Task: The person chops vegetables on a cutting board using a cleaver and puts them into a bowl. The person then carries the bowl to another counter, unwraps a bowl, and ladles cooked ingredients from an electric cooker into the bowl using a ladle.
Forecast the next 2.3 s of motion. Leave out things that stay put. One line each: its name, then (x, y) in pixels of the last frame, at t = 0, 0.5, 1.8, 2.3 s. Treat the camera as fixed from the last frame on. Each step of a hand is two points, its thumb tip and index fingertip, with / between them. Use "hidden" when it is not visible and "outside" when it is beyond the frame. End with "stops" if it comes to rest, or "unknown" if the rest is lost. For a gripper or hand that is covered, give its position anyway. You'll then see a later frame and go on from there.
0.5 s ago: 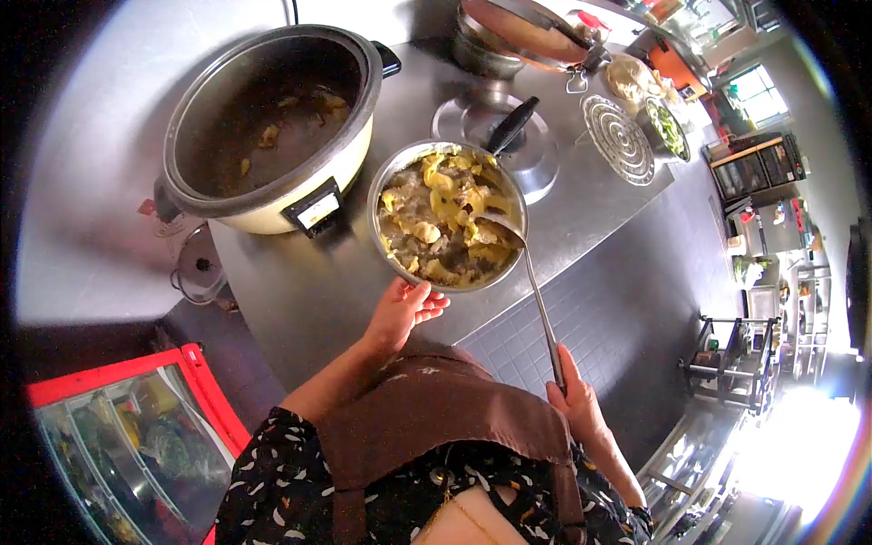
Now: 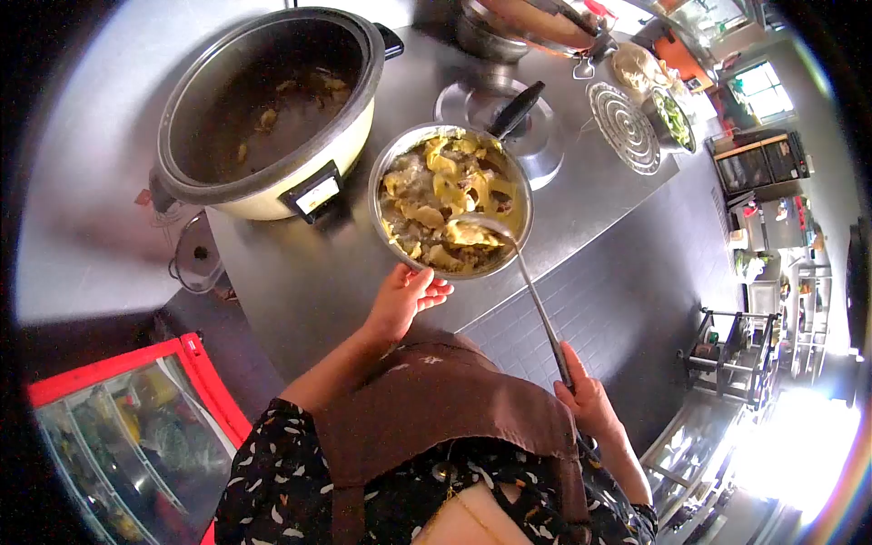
long-handled metal ladle: (527, 279) (505, 292) (497, 293) (490, 292)
right hand: (558, 384)/(568, 340) (543, 393)/(544, 351) (545, 391)/(540, 346) (554, 363)/(521, 339)

